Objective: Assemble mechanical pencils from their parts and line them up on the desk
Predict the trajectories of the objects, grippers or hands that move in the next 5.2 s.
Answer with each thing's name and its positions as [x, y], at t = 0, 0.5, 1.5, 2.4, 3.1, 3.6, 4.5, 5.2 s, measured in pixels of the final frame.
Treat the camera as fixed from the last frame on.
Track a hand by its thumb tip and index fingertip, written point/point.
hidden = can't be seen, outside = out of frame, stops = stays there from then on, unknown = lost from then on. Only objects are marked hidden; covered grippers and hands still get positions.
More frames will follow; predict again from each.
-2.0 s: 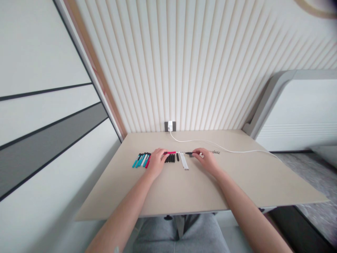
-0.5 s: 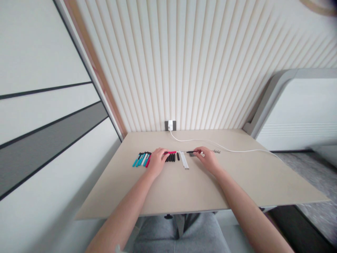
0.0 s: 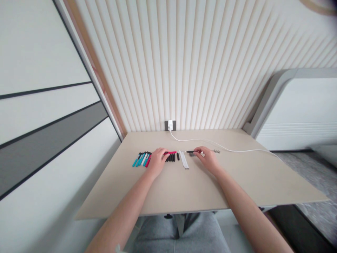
red mechanical pencil barrel: [172, 153] [173, 153] [176, 157] stops
black pencil grip section: [192, 152] [190, 153] [185, 157] [186, 157] [187, 157] [187, 156] [186, 157] [188, 155]
left hand: [169, 154]/[170, 153] [171, 155]/[172, 154] [174, 159]/[175, 157] stops
right hand: [195, 153]/[194, 152] [194, 154]/[193, 153] [189, 158]/[188, 161] [191, 156]/[190, 162] [189, 160]/[188, 154] [189, 159]/[188, 155] [189, 158]/[188, 159] [190, 157]/[189, 156]

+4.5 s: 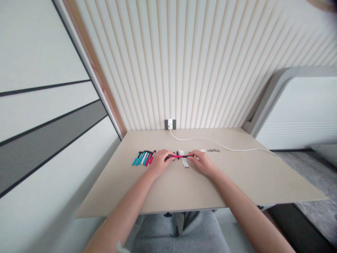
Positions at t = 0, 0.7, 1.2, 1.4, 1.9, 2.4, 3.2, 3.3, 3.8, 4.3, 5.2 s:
small metal pencil tip: hidden hidden hidden hidden hidden hidden hidden hidden [200, 148] [194, 151] [193, 152]
left hand: [174, 158]/[175, 157] [173, 156]/[173, 154] [170, 154]/[170, 149] [170, 154]/[171, 148] [171, 156]/[173, 146] [171, 154]/[171, 146] [170, 154]/[171, 153] stops
right hand: [188, 157]/[188, 158] [189, 156]/[188, 155] [189, 156]/[188, 156] [189, 156]/[188, 156] [190, 156]/[189, 156] [190, 154]/[188, 154] [210, 150]/[209, 148] [210, 150]/[208, 148] [201, 148]/[200, 147] [194, 152]/[193, 151] [195, 150]/[193, 158]

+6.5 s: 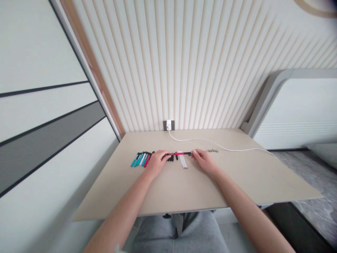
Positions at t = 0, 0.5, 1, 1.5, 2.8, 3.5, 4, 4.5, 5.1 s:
black pencil grip section: [187, 153] [188, 154] [188, 155] [184, 155] [175, 170] stops
small metal pencil tip: [192, 153] [193, 154] [193, 155] hidden [176, 176] [175, 177] stops
left hand: [170, 156]/[172, 154] [170, 156]/[172, 154] [171, 157]/[173, 154] [169, 152]/[169, 150] [177, 161]/[173, 144] [178, 161]/[175, 145] [178, 162]/[176, 149] stops
right hand: [193, 152]/[192, 158] [194, 154]/[193, 159] [193, 153]/[194, 163] [189, 157]/[190, 164] [187, 159]/[189, 168] stops

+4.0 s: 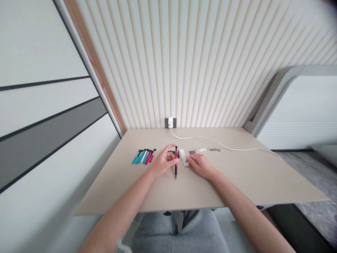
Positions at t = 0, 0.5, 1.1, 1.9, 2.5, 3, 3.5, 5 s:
red mechanical pencil barrel: [176, 157] [176, 156] [176, 156] [175, 155] [174, 152] [176, 153] [178, 151] [182, 148]
black pencil grip section: [176, 171] [176, 170] [176, 170] [177, 169] [181, 159] [186, 152] [187, 151] [191, 149]
left hand: [179, 161]/[177, 146] [179, 160]/[177, 146] [179, 159]/[177, 146] [178, 156]/[174, 144] [175, 153]/[171, 144] [167, 146]/[168, 145] [168, 148]/[169, 155] [172, 152]/[173, 148]
right hand: [187, 158]/[191, 167] [188, 159]/[191, 167] [187, 159]/[191, 167] [187, 159]/[190, 167] [185, 164]/[184, 164] [191, 154]/[191, 154] [192, 153]/[193, 154] [195, 151]/[192, 148]

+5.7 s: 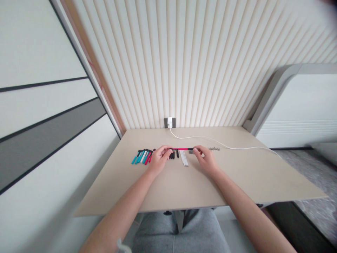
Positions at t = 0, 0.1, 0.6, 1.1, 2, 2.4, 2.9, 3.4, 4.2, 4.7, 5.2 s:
red mechanical pencil barrel: [182, 149] [181, 148] [182, 149] [190, 148] [219, 128] [228, 129] stops
black pencil grip section: [191, 149] [191, 148] [191, 148] [199, 146] [226, 133] [228, 133] [230, 133] stops
left hand: [172, 151]/[172, 149] [172, 151]/[172, 148] [172, 152]/[172, 149] [176, 154]/[175, 149] [181, 171]/[187, 172] [183, 171]/[188, 173] [182, 171]/[187, 173] [178, 164]/[181, 165] [172, 159]/[175, 154] [177, 157]/[179, 155] [178, 154]/[179, 152]
right hand: [195, 150]/[192, 150] [195, 150]/[192, 148] [195, 150]/[192, 147] [202, 147]/[197, 145] [226, 133]/[225, 134] [233, 135]/[233, 137] [232, 134]/[234, 138] [202, 136]/[200, 135] [177, 157]/[172, 151] [178, 156]/[176, 149] [199, 140]/[195, 139]

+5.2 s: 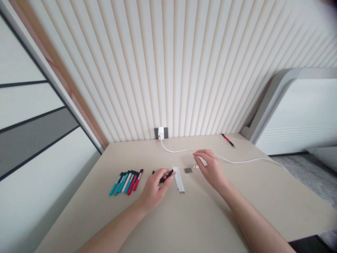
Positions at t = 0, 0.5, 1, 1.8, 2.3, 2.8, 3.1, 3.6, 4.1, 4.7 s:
black pencil grip section: [168, 175] [170, 176] [169, 173] [171, 178] [173, 184] [171, 180] [171, 180] [171, 181] [172, 181] [170, 177]
left hand: [172, 179]/[173, 175] [170, 180]/[171, 174] [168, 178]/[169, 168] [171, 180]/[174, 177] [173, 185]/[175, 183] [171, 182]/[173, 181] [171, 182]/[173, 179] [172, 183]/[174, 180] [173, 183]/[175, 180] [170, 179]/[172, 175]
right hand: [197, 158]/[193, 156] [183, 177]/[178, 175] [182, 179]/[178, 178] [188, 173]/[184, 172] [186, 174]/[182, 176] [183, 174]/[179, 175] [182, 176]/[177, 176] [182, 177]/[177, 175] [182, 180]/[176, 175] [182, 181]/[179, 180]

